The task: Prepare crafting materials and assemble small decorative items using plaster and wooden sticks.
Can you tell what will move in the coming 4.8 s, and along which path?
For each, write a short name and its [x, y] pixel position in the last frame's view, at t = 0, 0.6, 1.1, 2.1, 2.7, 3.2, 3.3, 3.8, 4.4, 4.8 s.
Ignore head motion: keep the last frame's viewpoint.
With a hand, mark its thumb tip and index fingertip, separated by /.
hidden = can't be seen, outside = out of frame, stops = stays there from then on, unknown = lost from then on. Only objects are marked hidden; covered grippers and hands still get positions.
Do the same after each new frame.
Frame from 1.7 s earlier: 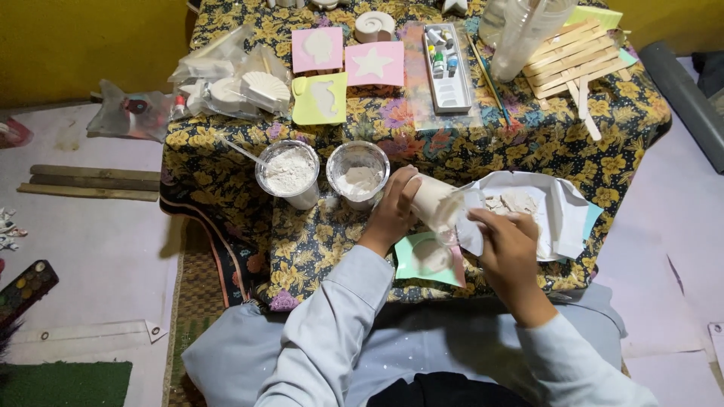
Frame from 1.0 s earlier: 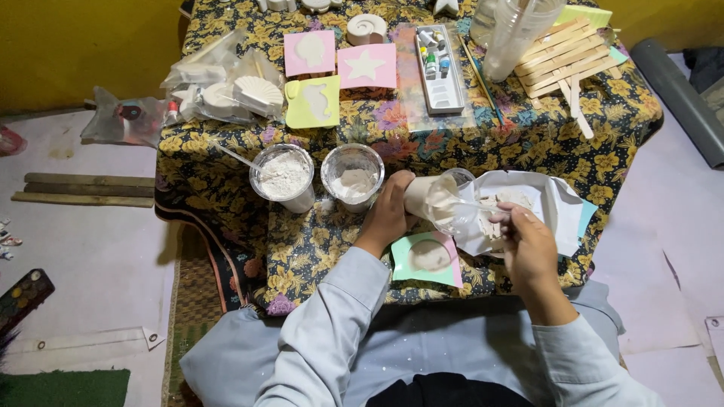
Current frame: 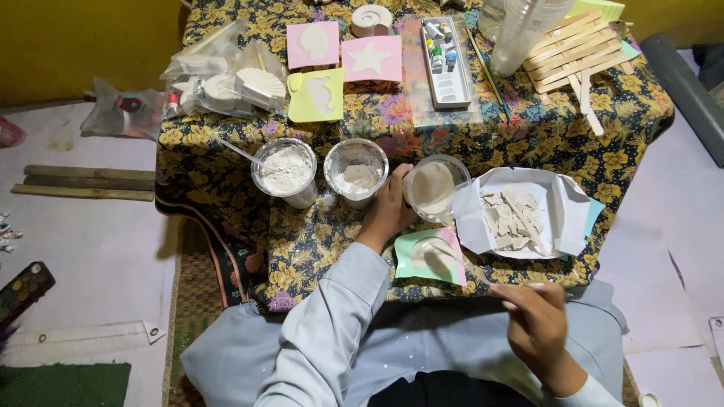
clear plastic cup of wet plaster: [434, 189] [432, 198] [428, 203] [434, 185] [431, 196] [438, 197] [437, 199] [439, 188] [424, 170] [420, 176]
plaster-coated plastic spoon: [475, 277] [442, 228] [436, 225] [481, 235] [477, 256] [449, 224] [457, 217] [487, 230] [484, 250] [437, 196]
left hand: [422, 208]/[409, 166] [420, 204]/[420, 171] [426, 206]/[416, 174] [421, 205]/[412, 166] [414, 208]/[417, 169] [412, 208]/[418, 172] [413, 208]/[418, 172] [422, 212]/[416, 174] [423, 209]/[392, 160] [389, 239]/[385, 228]
right hand: [515, 297]/[494, 289] [456, 233]/[443, 233] [452, 231]/[442, 229] [549, 237]/[524, 235] [540, 288]/[522, 279] [460, 224]/[452, 224] [487, 212]/[466, 215] [560, 233]/[541, 229] [548, 285]/[522, 272] [472, 210]/[506, 172]

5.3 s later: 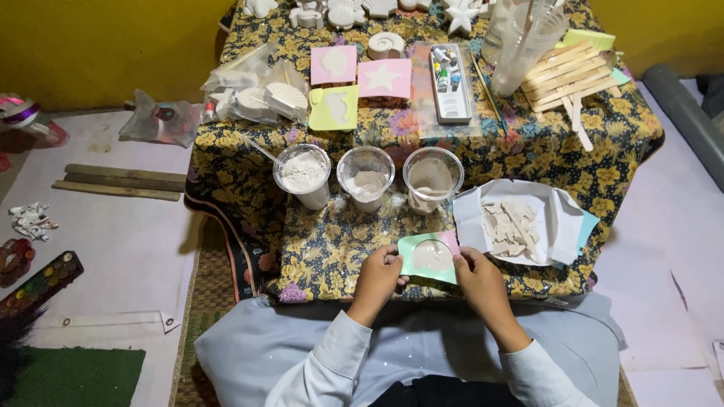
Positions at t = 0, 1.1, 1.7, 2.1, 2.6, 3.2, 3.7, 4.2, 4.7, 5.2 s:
clear plastic cup of wet plaster: [431, 179] [431, 179] [431, 179] [431, 179] [449, 169] [322, 229] [314, 220] [312, 226] stops
plaster-coated plastic spoon: [446, 198] [446, 198] [446, 198] [446, 198] [457, 186] [338, 245] [325, 238] [318, 243] stops
green and pink silicone mold: [429, 257] [415, 243] [411, 242] [410, 241] [411, 237] [411, 237] [411, 237] [408, 236] [420, 228] [418, 220]
left hand: [401, 258]/[400, 250] [386, 243]/[388, 237] [383, 241]/[384, 236] [383, 239]/[384, 237] [382, 240]/[383, 236] [384, 258]/[389, 254] [385, 251]/[384, 243] [383, 238]/[382, 233] [391, 232]/[389, 227] [391, 226]/[391, 222]
right hand: [456, 255]/[456, 250] [444, 247]/[439, 240] [441, 247]/[440, 239] [475, 178]/[475, 172] [484, 165]/[478, 159] [343, 220]/[340, 207] [336, 209]/[337, 199] [437, 214]/[430, 205] [448, 224]/[448, 218] [447, 219]/[443, 213]

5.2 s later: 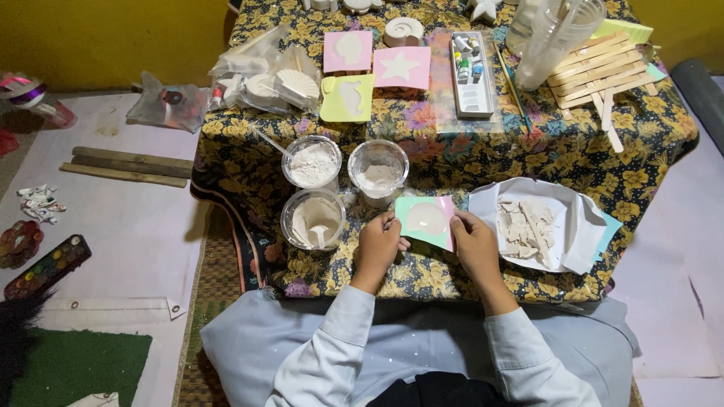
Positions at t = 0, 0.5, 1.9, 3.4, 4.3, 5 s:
green and pink silicone mold: [425, 220] [423, 224] [421, 230] [417, 235] [419, 225] [421, 220]
left hand: [397, 223]/[397, 217] [397, 224]/[396, 222] [394, 229]/[392, 226] [384, 236]/[381, 233] [398, 224]/[397, 220] [395, 227]/[397, 223]
right hand: [456, 217]/[452, 210] [451, 219]/[449, 215] [452, 220]/[444, 236] [453, 218]/[453, 219] [444, 218]/[441, 214] [449, 211]/[445, 209]

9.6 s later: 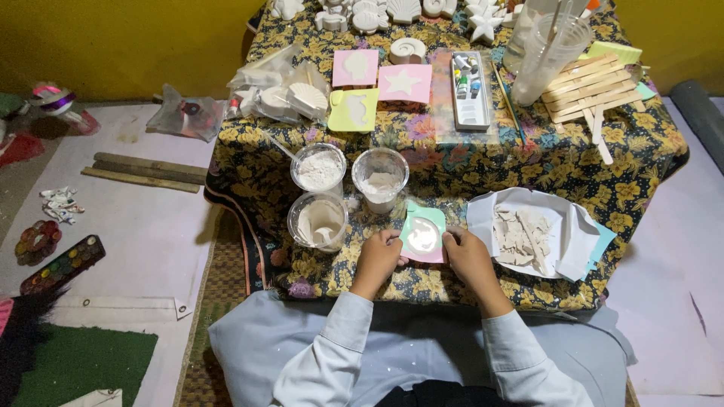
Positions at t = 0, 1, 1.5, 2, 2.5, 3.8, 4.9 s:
left hand: [398, 243]/[402, 238] [401, 241]/[401, 237] [400, 240]/[404, 233] [391, 243]/[392, 232] [395, 248]/[395, 239] [396, 241]/[392, 233] [395, 234]/[388, 226]
right hand: [450, 231]/[449, 228] [445, 235]/[445, 231] [445, 238]/[447, 232] [446, 225]/[450, 208] [446, 228]/[445, 221] [451, 239]/[458, 233] [441, 238]/[444, 235]

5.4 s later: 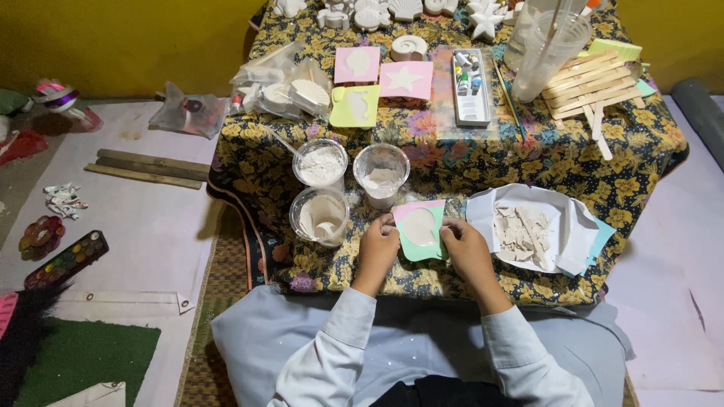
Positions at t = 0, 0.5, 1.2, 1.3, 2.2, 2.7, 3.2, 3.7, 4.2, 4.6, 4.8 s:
left hand: [394, 232]/[390, 219] [401, 234]/[398, 225] [401, 230]/[400, 224] [401, 227]/[400, 220] [403, 228]/[401, 222] [405, 224]/[401, 221] [403, 223]/[399, 219] [408, 221]/[401, 217] [408, 221]/[402, 217] [413, 220]/[409, 216] [408, 227]/[400, 225]

